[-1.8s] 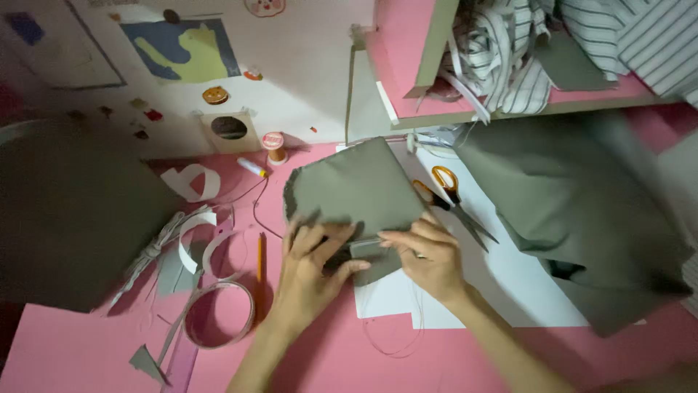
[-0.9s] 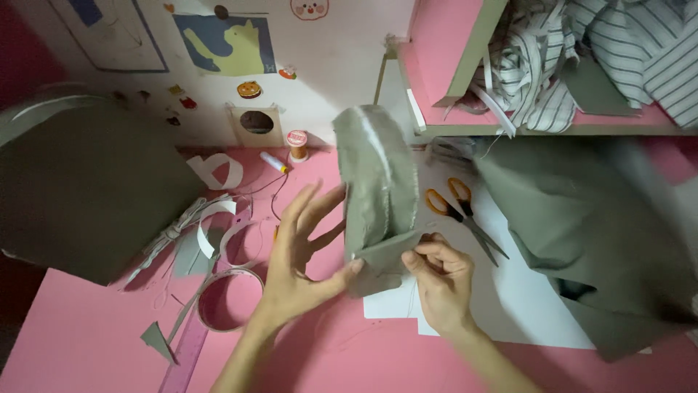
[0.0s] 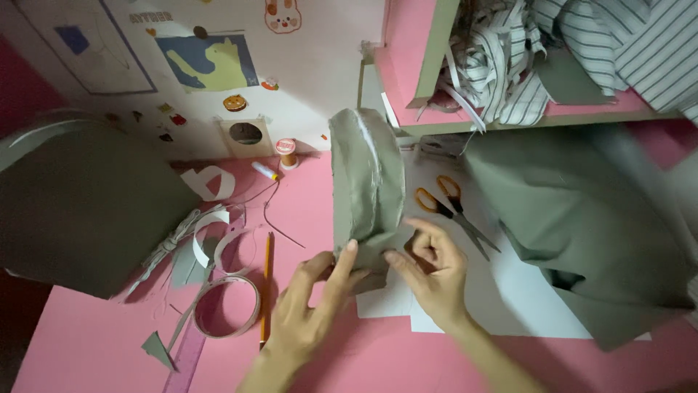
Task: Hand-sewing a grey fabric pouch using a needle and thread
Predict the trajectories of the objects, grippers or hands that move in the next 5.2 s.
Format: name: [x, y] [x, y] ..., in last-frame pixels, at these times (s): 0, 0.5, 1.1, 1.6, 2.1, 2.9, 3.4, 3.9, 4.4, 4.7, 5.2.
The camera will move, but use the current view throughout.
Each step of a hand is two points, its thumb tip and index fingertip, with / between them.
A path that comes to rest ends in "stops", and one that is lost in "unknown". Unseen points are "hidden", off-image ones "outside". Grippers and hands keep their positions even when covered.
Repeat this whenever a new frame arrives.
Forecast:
grey fabric pouch: [368, 200] [370, 218] [371, 219] [373, 221] [371, 218] [374, 217] [372, 221] [369, 232] [358, 222] [358, 220] [368, 213]
left hand: [362, 268]/[351, 247] [336, 324]/[349, 294] [357, 317]/[339, 304] [361, 320]/[329, 304] [354, 306]/[352, 293] [352, 302]/[350, 288] [352, 319]/[355, 313] [359, 357]/[359, 351] [324, 334]/[322, 313] [315, 339]/[347, 317] [316, 304]/[340, 293]
right hand: [391, 254]/[407, 223] [381, 289]/[386, 274] [447, 303]/[414, 268] [425, 247]/[408, 229] [420, 270]/[415, 270] [398, 278]/[392, 287] [391, 300]/[389, 288] [426, 284]/[424, 299] [399, 280]/[402, 296] [395, 275]/[395, 288] [392, 277]/[397, 293]

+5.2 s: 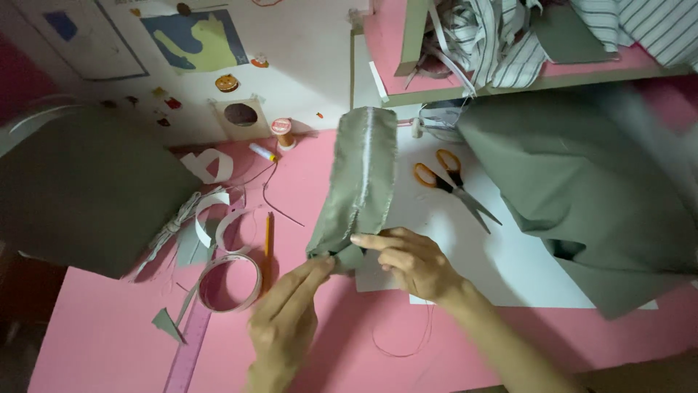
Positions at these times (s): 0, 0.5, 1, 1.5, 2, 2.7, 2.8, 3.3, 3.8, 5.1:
grey fabric pouch: [357, 188] [367, 185] [362, 184] [362, 182] [361, 184] [366, 179] [367, 177] [366, 173] [369, 174] [263, 212]
sewing needle with thread: [423, 300] [410, 263] [392, 225] [391, 223] [396, 263] [407, 261] [406, 254] [404, 243] [406, 246] hidden
left hand: [306, 276]/[329, 266] [330, 255]/[314, 244] [326, 249]/[321, 245] [314, 242]/[308, 245] [321, 262]/[305, 253] [312, 243]/[314, 259] [317, 247]/[322, 250] [326, 247]/[327, 237] [338, 233]/[322, 222] [240, 243]/[231, 250]
right hand: [384, 250]/[390, 266] [397, 231]/[393, 232] [397, 223]/[392, 222] [392, 222]/[390, 224] [353, 258]/[360, 235] [369, 245]/[377, 239] [370, 243]/[378, 234] [375, 234]/[385, 231] [380, 230]/[391, 238] [322, 231]/[322, 203]

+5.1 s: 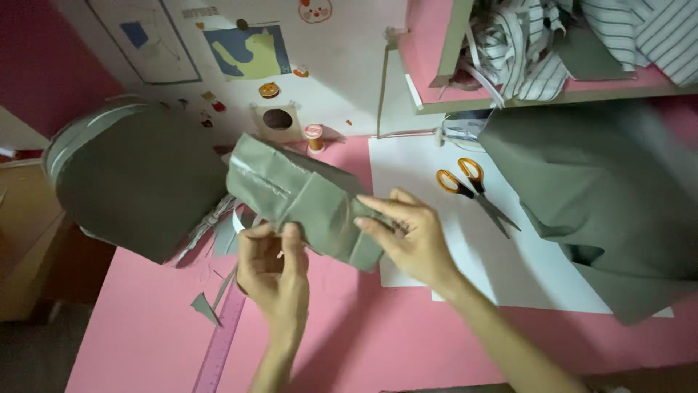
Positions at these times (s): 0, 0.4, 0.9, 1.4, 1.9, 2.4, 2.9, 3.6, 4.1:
grey fabric pouch: [309, 202] [321, 187] [337, 188] [342, 185] [346, 179] [344, 182] [349, 178] [357, 181] [358, 180]
sewing needle with thread: hidden [393, 222] [407, 206] [408, 207] [407, 205] [406, 205] [407, 203] [375, 216] [372, 214]
left hand: [289, 227]/[280, 234] [321, 251]/[303, 211] [338, 236]/[322, 228] [355, 244]/[345, 241] [351, 231]/[342, 218] [345, 227]/[339, 225] [348, 214]/[348, 211] [364, 221]/[364, 217] [351, 212]/[353, 215]
right hand: [360, 222]/[359, 197] [371, 218]/[363, 197] [398, 204]/[391, 195] [395, 206]/[407, 210] [397, 203]/[402, 207] [396, 202]/[402, 205] [396, 203]/[402, 201] [388, 206]/[385, 215] [393, 200]/[389, 215]

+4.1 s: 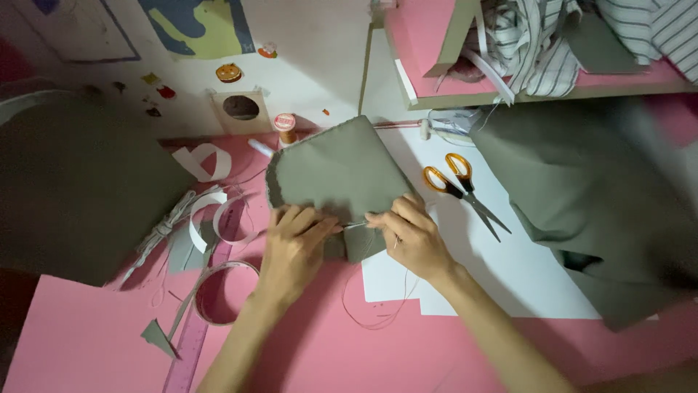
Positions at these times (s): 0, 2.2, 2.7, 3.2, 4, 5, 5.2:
sewing needle with thread: [357, 225] hidden hidden [432, 249] [382, 231] [375, 222] [374, 219]
left hand: [333, 223]/[335, 226] [360, 217]/[360, 219] [358, 219]/[360, 222] [354, 217]/[364, 214] [359, 216]/[361, 216] stops

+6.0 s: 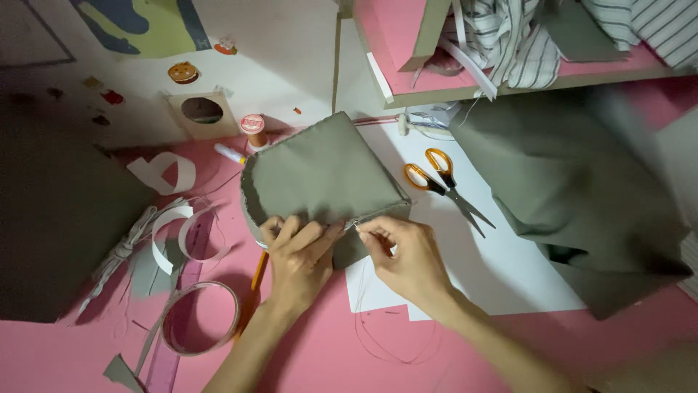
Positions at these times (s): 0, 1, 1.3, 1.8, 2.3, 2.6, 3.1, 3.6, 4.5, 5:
grey fabric pouch: [323, 186] [312, 185] [312, 191] [325, 209] [302, 211] [298, 220] [300, 223] [313, 220] [322, 223] [311, 211]
sewing needle with thread: [356, 226] [369, 241] [372, 253] [378, 263] [362, 266] [357, 272] [355, 268] [353, 263] [356, 264] [343, 262]
left hand: [336, 225]/[342, 229] [340, 259]/[341, 281] [340, 294]/[350, 285] [358, 312]/[376, 276] [330, 303]/[339, 290] [332, 315]/[338, 292] [331, 321]/[330, 300] [334, 313]/[339, 288] [336, 313]/[328, 317] [328, 302]/[332, 309]
right hand: [367, 232]/[359, 235] [380, 248]/[372, 241] [382, 263]/[374, 261] [386, 268]/[383, 265] [365, 274]/[361, 267] [365, 277]/[358, 275] [357, 267]/[378, 257] [356, 262]/[388, 254] [359, 268]/[365, 261] [352, 265]/[346, 266]

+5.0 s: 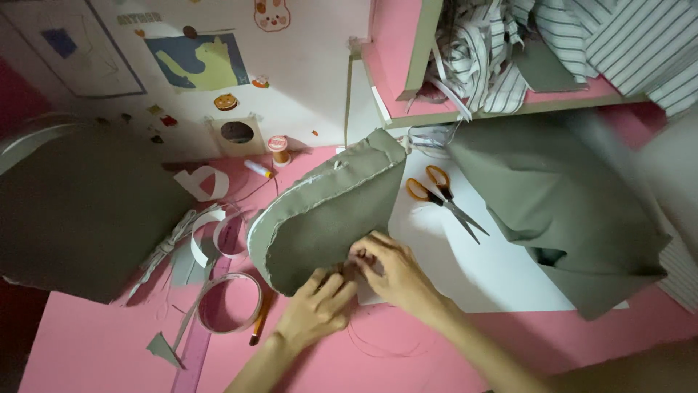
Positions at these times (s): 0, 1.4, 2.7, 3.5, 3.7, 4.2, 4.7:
grey fabric pouch: [326, 213] [290, 209] [332, 211] [334, 211] [334, 208] [329, 206] [325, 207]
sewing needle with thread: [352, 257] [326, 226] [346, 235] [346, 233] [345, 235] [342, 241] [343, 246]
left hand: [340, 291]/[343, 298] [325, 251]/[322, 230] [332, 282]/[326, 229] [334, 274]/[332, 232] [329, 261]/[333, 236] [332, 261]/[338, 241] [319, 260]/[339, 250]
right hand: [360, 260]/[355, 260] [338, 224]/[336, 224] [349, 232]/[351, 232] [349, 231]/[351, 231] [349, 233]/[350, 233] [353, 239]/[348, 240] [350, 243]/[346, 240]

